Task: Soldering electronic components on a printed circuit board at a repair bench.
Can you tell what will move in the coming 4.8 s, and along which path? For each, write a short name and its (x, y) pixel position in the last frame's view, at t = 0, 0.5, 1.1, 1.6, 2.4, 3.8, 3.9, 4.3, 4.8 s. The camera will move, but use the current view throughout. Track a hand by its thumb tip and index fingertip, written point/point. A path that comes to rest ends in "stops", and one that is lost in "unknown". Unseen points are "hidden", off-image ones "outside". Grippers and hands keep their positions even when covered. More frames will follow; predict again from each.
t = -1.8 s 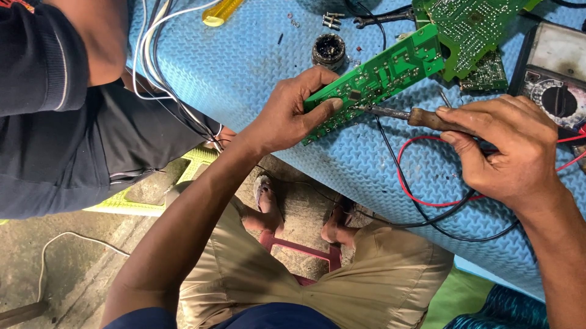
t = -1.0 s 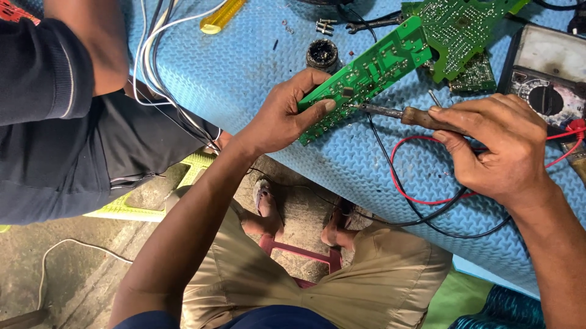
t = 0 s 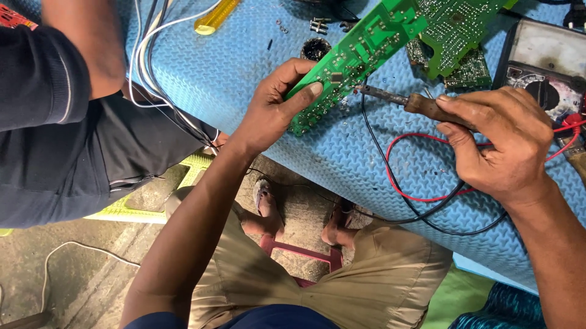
long narrow green circuit board: (355, 60) (361, 72) (357, 70) (322, 32) (361, 95) (375, 87) (372, 86) (370, 95) (368, 95)
wooden-handled soldering iron: (422, 105) (420, 109) (418, 111) (433, 98) (420, 111) (459, 93) (447, 101) (428, 109) (420, 116)
left hand: (318, 87)/(326, 77) (319, 107)/(332, 79) (315, 102)/(327, 80) (288, 80)/(295, 46) (324, 101)/(326, 95) (334, 92)/(335, 89) (332, 92)/(333, 89) (334, 109)/(335, 95) (333, 106)/(333, 99)
right hand: (441, 114)/(443, 103) (438, 119)/(440, 107) (438, 119)/(439, 108) (453, 113)/(459, 95) (441, 122)/(443, 106) (480, 114)/(488, 92) (469, 119)/(476, 98) (451, 119)/(453, 105) (440, 123)/(441, 110)

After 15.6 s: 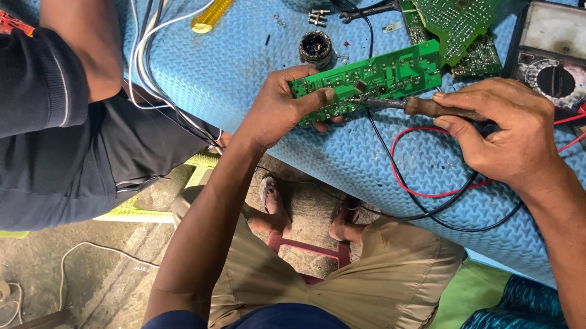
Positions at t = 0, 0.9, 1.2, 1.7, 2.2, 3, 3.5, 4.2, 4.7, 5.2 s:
left hand: (334, 94)/(335, 96) (333, 99)/(331, 95) (331, 99)/(326, 96) (331, 97)/(326, 94) (331, 93)/(329, 91) (332, 94)/(327, 97) (332, 88)/(329, 88) (333, 88)/(332, 93) (332, 87)/(320, 99) (328, 82)/(327, 85)

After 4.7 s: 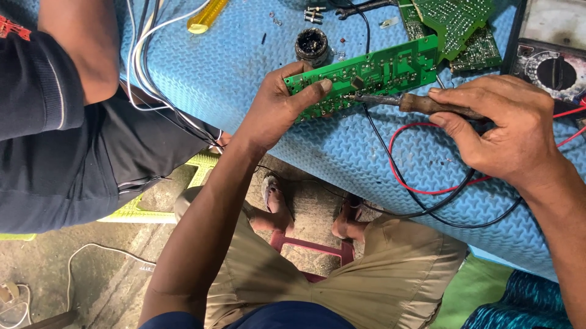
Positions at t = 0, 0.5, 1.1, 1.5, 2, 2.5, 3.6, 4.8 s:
long narrow green circuit board: (363, 79) (361, 79) (351, 53) (355, 61) (362, 75) (361, 81) (361, 98) (432, 52)
wooden-handled soldering iron: (415, 103) (415, 102) (424, 97) (425, 96) (430, 91) (442, 74) (495, 27) (520, 6)
left hand: (328, 84)/(317, 97) (324, 79)/(323, 82) (303, 60)/(306, 62) (312, 66)/(314, 72) (319, 71)/(321, 80) (316, 70)/(319, 81) (316, 55)/(316, 56) (325, 115)/(321, 89)
right hand: (432, 110)/(436, 97) (432, 110)/(437, 97) (444, 104)/(449, 89) (444, 106)/(450, 89) (448, 99)/(455, 83) (456, 89)/(470, 65) (456, 100)/(479, 65) (443, 102)/(491, 43)

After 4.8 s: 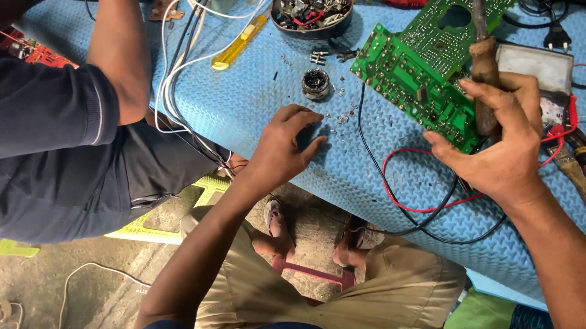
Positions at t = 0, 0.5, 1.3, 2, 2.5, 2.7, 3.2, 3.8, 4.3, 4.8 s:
long narrow green circuit board: (418, 90) (420, 88) (421, 86) (418, 89) (398, 104) (390, 110) (268, 158) (252, 195) (258, 188) (266, 180)
wooden-handled soldering iron: (484, 57) (483, 57) (480, 58) (475, 60) (452, 76) (448, 81) (432, 83) (368, 76) (355, 73) (353, 73)
left hand: (328, 139)/(324, 117) (347, 116)/(346, 113) (345, 106)/(348, 104) (341, 104)/(342, 94) (375, 111)/(356, 121) (377, 108)/(374, 112) (265, 137)/(256, 116) (247, 172)/(243, 148) (258, 164)/(258, 149) (266, 156)/(267, 142)
right hand: (430, 130)/(464, 84) (431, 130)/(465, 84) (433, 127)/(464, 83) (431, 130)/(459, 86) (414, 147)/(440, 99) (412, 156)/(438, 105) (447, 115)/(451, 89) (427, 84)/(376, 74) (408, 80)/(362, 68) (405, 80)/(353, 71)

